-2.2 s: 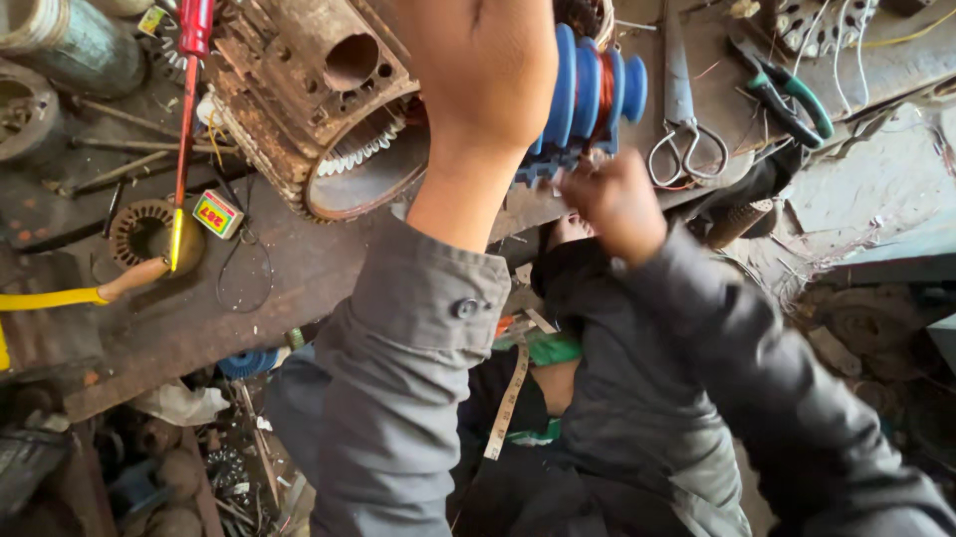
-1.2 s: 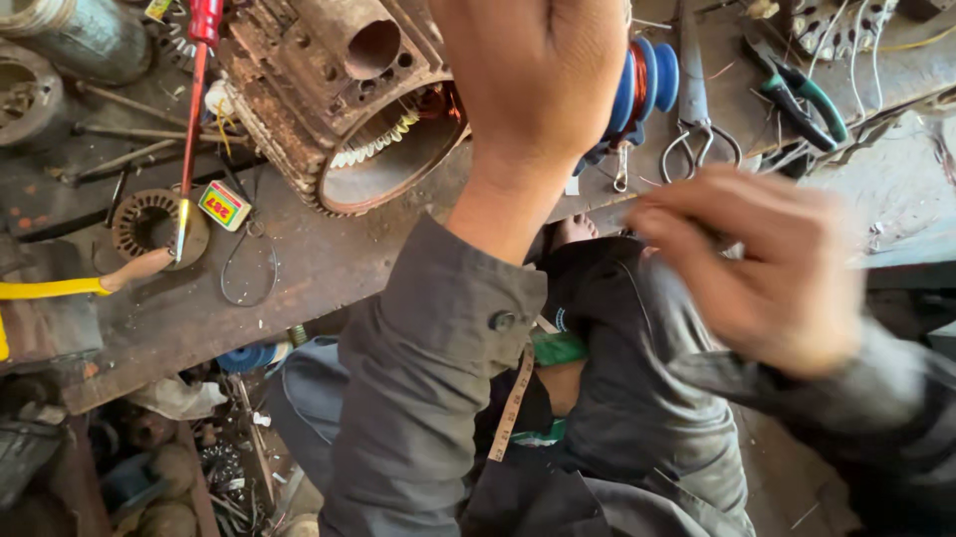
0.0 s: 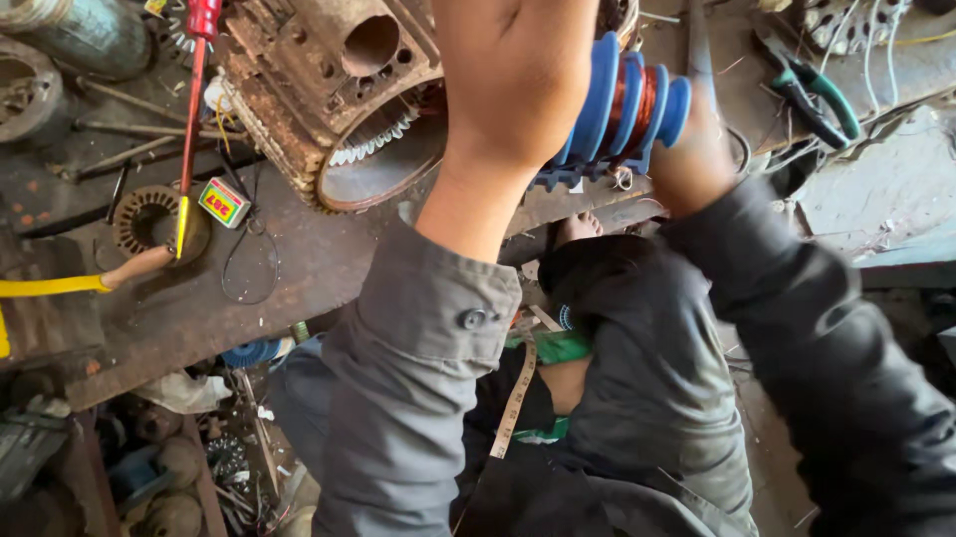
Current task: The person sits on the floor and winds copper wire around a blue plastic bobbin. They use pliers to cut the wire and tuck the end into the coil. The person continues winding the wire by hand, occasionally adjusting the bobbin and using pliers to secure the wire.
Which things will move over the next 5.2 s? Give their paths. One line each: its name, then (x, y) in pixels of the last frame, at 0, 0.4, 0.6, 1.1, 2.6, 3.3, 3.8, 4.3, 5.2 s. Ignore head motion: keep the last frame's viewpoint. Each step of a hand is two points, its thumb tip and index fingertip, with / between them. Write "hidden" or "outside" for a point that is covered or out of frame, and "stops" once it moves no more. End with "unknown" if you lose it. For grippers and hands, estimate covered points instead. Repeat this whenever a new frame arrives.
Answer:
blue stepped plastic bobbin with metal handle: (615, 110) (603, 78) (654, 116) (639, 88) (706, 96) (713, 137) (690, 113) (670, 92) (738, 108)
copper wire: (645, 107) (623, 79) (652, 118) (650, 87) (685, 101) (681, 132) (642, 51) (680, 86) (652, 174)
left hand: outside/(560, 12) outside/(542, 25) outside outside outside/(650, 14) outside unknown
right hand: (615, 107)/(598, 95) (680, 228)/(676, 219) (643, 15)/(635, 17) (692, 204)/(681, 200) (698, 239)/(696, 223) (658, 79)/(632, 72) (596, 130)/(597, 140) (749, 69)/(745, 73) (598, 164)/(600, 140)

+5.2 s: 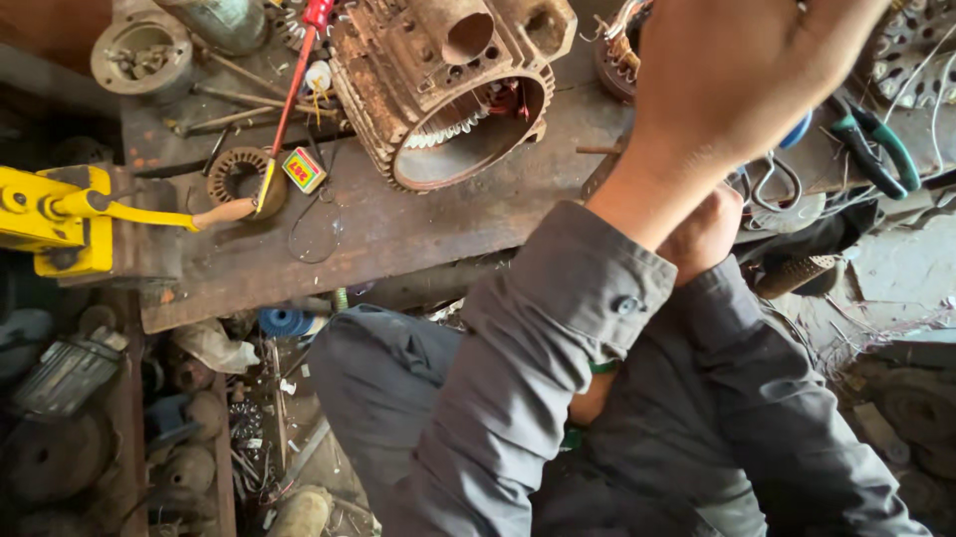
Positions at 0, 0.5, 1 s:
blue stepped plastic bobbin with metal handle: (793, 131) (771, 89) (763, 140)
copper wire: (701, 190) (685, 226) (735, 147)
left hand: outside/(819, 31) outside/(746, 32) outside/(768, 18)
right hand: (647, 183)/(652, 159) (698, 258)/(693, 246) (726, 65)/(717, 56)

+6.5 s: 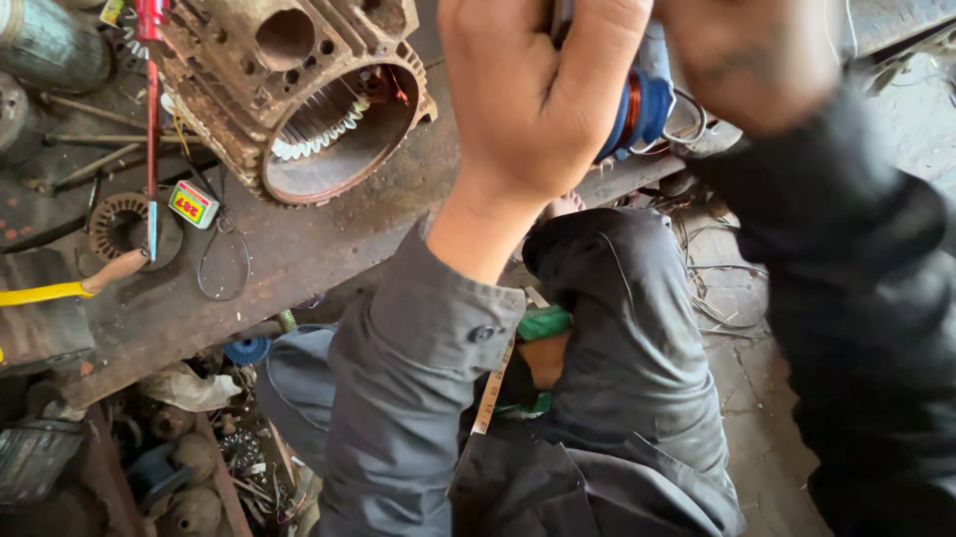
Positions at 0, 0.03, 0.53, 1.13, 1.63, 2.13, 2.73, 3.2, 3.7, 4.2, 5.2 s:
blue stepped plastic bobbin with metal handle: (633, 113) (633, 115) (630, 69) (650, 122) (627, 80) (601, 95) (629, 111) (578, 69) (615, 113) (621, 119) (631, 130)
copper wire: (631, 109) (631, 109) (618, 80) (641, 126) (621, 77) (612, 92) (629, 108) (592, 66) (627, 115) (593, 42) (628, 128)
left hand: outside/(595, 14) outside/(596, 13) outside/(580, 25) outside/(646, 9) outside/(556, 15) outside outside outside outside unknown

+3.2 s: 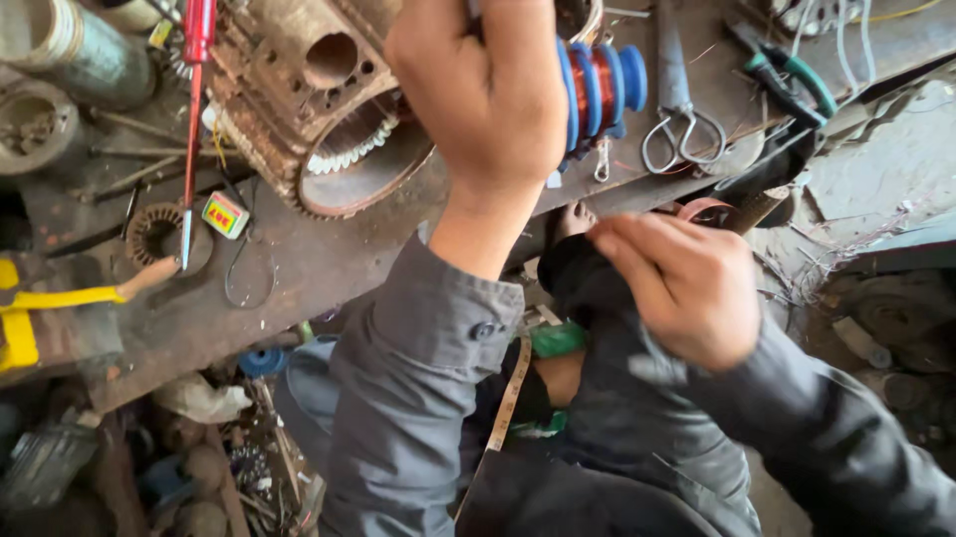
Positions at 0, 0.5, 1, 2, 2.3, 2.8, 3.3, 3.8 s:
blue stepped plastic bobbin with metal handle: (592, 92) (627, 133) (632, 138) (641, 148) (650, 128) (655, 144) (635, 81) (642, 135)
copper wire: (603, 90) (636, 135) (604, 68) (637, 148) (639, 123) (646, 141) (628, 84) (650, 130)
left hand: outside/(511, 13) outside/(599, 22) unknown
right hand: (605, 241)/(600, 227) (608, 62)/(601, 64) (636, 202)/(635, 196) (653, 33)/(649, 36) (581, 170)/(577, 144) (652, 42)/(637, 48) (599, 252)/(600, 238) (616, 78)/(609, 63)

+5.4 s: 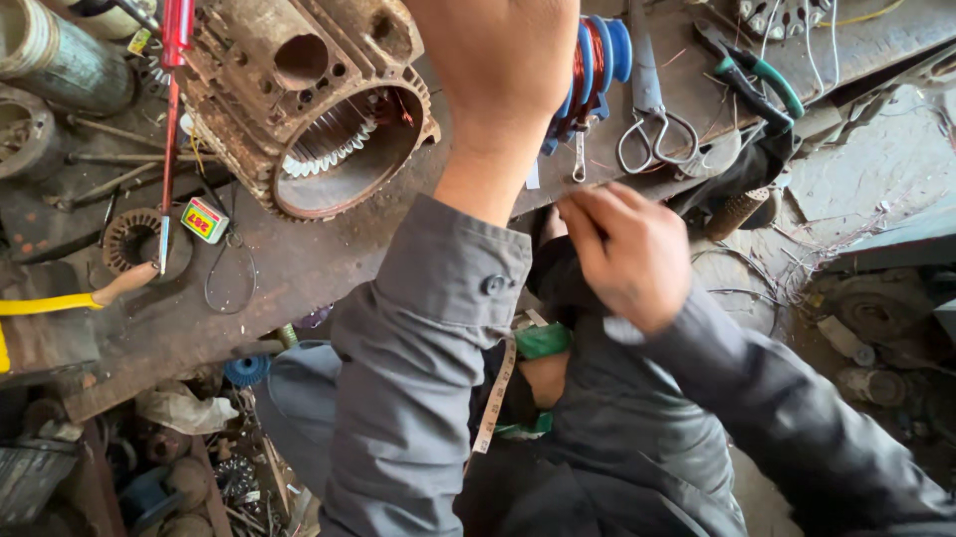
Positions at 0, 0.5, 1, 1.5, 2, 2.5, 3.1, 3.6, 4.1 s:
blue stepped plastic bobbin with metal handle: hidden (607, 128) (626, 87) (607, 122) (605, 117) (517, 120) (486, 152) (444, 231) (512, 130)
copper wire: (595, 63) (624, 126) (622, 90) (550, 137) (547, 134) (497, 128) (477, 205) (454, 269) (520, 137)
right hand: (567, 204)/(565, 196) (589, 61)/(585, 57) (660, 156)/(654, 152) (585, 92)/(563, 92) (585, 87)/(557, 97) (558, 103)/(537, 101) (537, 171)/(522, 171) (505, 224)/(507, 222) (547, 176)/(547, 173)

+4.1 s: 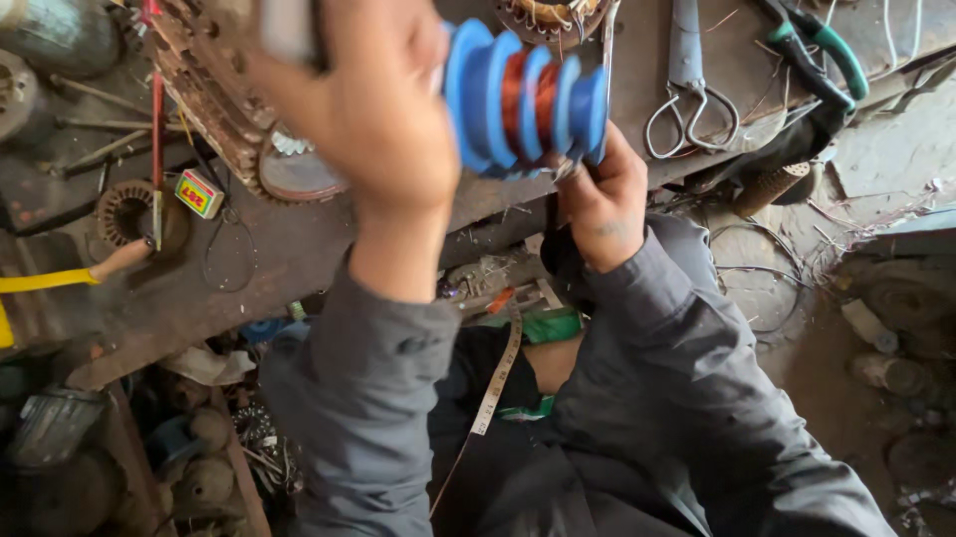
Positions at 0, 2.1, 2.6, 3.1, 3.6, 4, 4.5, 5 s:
blue stepped plastic bobbin with metal handle: (511, 104) (666, 136) (653, 80) (659, 97) (711, 150) (685, 95) (695, 118) (714, 152)
copper wire: (532, 104) (668, 122) (662, 76) (667, 83) (675, 84) (683, 85) (681, 104) (693, 135)
left hand: outside/(387, 19) outside outside outside outside outside outside outside
right hand: (559, 152)/(559, 147) outside (663, 259)/(662, 248) (612, 152)/(599, 142) unknown

